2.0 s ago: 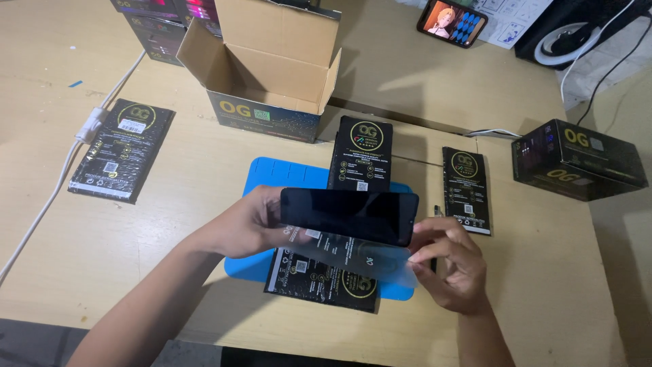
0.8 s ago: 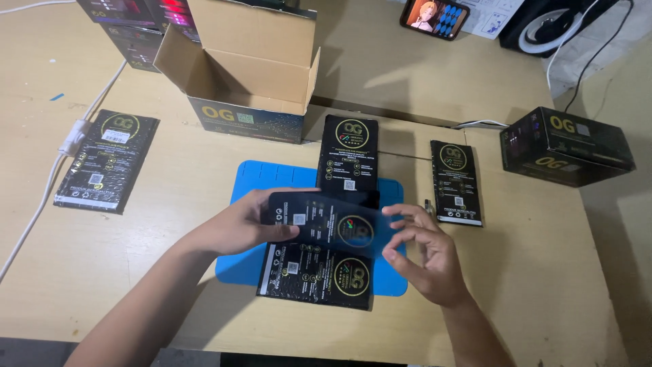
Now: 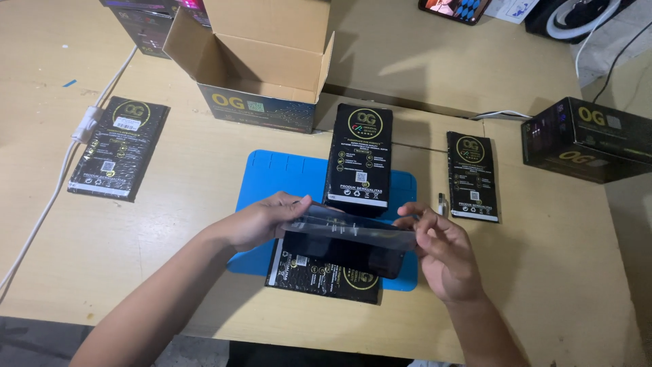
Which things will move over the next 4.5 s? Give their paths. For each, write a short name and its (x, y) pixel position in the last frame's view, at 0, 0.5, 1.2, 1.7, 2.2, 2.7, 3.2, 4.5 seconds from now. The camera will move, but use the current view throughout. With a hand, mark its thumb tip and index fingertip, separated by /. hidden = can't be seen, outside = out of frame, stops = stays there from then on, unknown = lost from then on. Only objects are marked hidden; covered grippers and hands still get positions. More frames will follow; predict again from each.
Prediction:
black smartphone: (341, 248) (350, 228) (354, 210) (357, 213) (363, 205) (371, 204) (368, 205) (366, 258)
clear screen protector with printed film: (348, 227) (356, 229) (360, 214) (363, 215) (363, 205) (371, 205) (368, 205) (366, 258)
left hand: (314, 198)/(337, 218) (315, 207)/(333, 213) (315, 197)/(331, 217) (314, 198)/(337, 215) (322, 198)/(345, 197) (324, 206)/(348, 198) (320, 204)/(344, 195) (335, 229)/(329, 271)
right hand: (424, 238)/(422, 243) (427, 237)/(429, 244) (428, 218)/(422, 224) (431, 213)/(422, 218) (395, 239)/(400, 218) (343, 265)/(338, 231) (434, 210)/(422, 183) (376, 245)/(386, 209)

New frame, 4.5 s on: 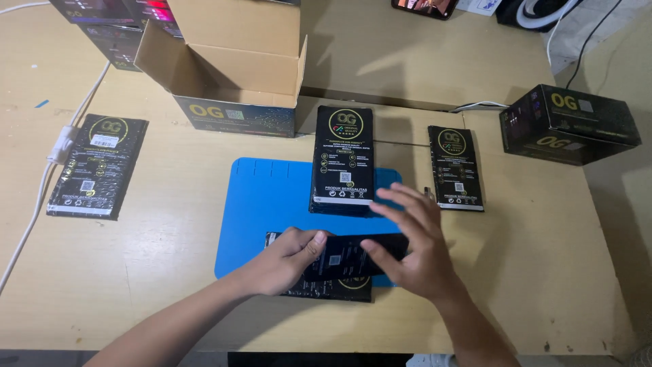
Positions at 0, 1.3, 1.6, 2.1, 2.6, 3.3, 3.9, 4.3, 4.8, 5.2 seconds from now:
black smartphone: (352, 256) (354, 275) (354, 276) (349, 273) (351, 270) (353, 271) (359, 255) (348, 206) (349, 213) (355, 218)
clear screen protector with printed film: (352, 256) (354, 275) (354, 276) (349, 273) (351, 270) (353, 271) (359, 255) (348, 206) (349, 213) (355, 218)
left hand: (320, 230)/(317, 272) (337, 249)/(311, 276) (342, 253)/(314, 279) (330, 243)/(302, 270) (331, 241)/(302, 266) (329, 235)/(301, 261) (319, 237)/(291, 259) (337, 251)/(341, 219) (338, 249)/(345, 221) (342, 253)/(350, 224)
right hand: (361, 242)/(367, 206) (338, 274)/(344, 247) (339, 262)/(343, 262) (353, 268)/(353, 253) (359, 252)/(351, 252) (362, 250)/(356, 254) (473, 200)/(411, 190) (345, 251)/(345, 216) (374, 230)/(372, 252) (365, 230)/(349, 225)

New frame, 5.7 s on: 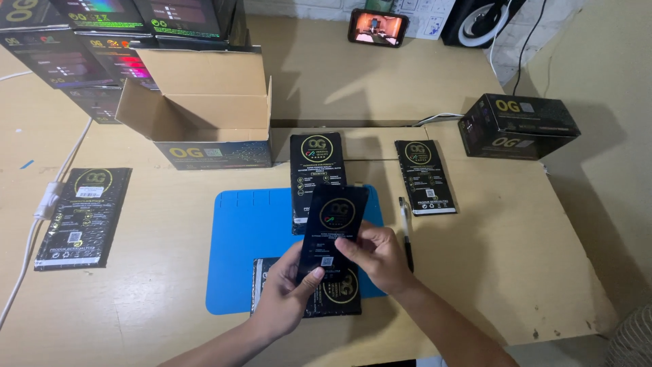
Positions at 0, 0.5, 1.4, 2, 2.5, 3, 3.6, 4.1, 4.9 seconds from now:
black smartphone: (332, 234) (335, 234) (322, 270) (324, 267) (321, 270) (316, 285) (315, 280) (313, 265) (314, 246)
clear screen protector with printed film: (332, 234) (335, 234) (322, 270) (324, 267) (321, 270) (316, 285) (315, 280) (313, 265) (314, 246)
left hand: (323, 268)/(326, 238) (325, 269)/(331, 241) (320, 277)/(327, 240) (318, 275)/(319, 277) (314, 274)/(318, 280) (309, 284)/(327, 276) (307, 277)/(318, 282) (307, 265)/(299, 279) (301, 250)/(289, 267)
right hand: (338, 243)/(337, 246) (349, 245)/(338, 225) (340, 253)/(345, 248) (325, 262)/(335, 256) (346, 249)/(345, 264) (341, 262)/(334, 260) (343, 251)/(334, 248) (349, 246)/(337, 236) (383, 214)/(354, 233)

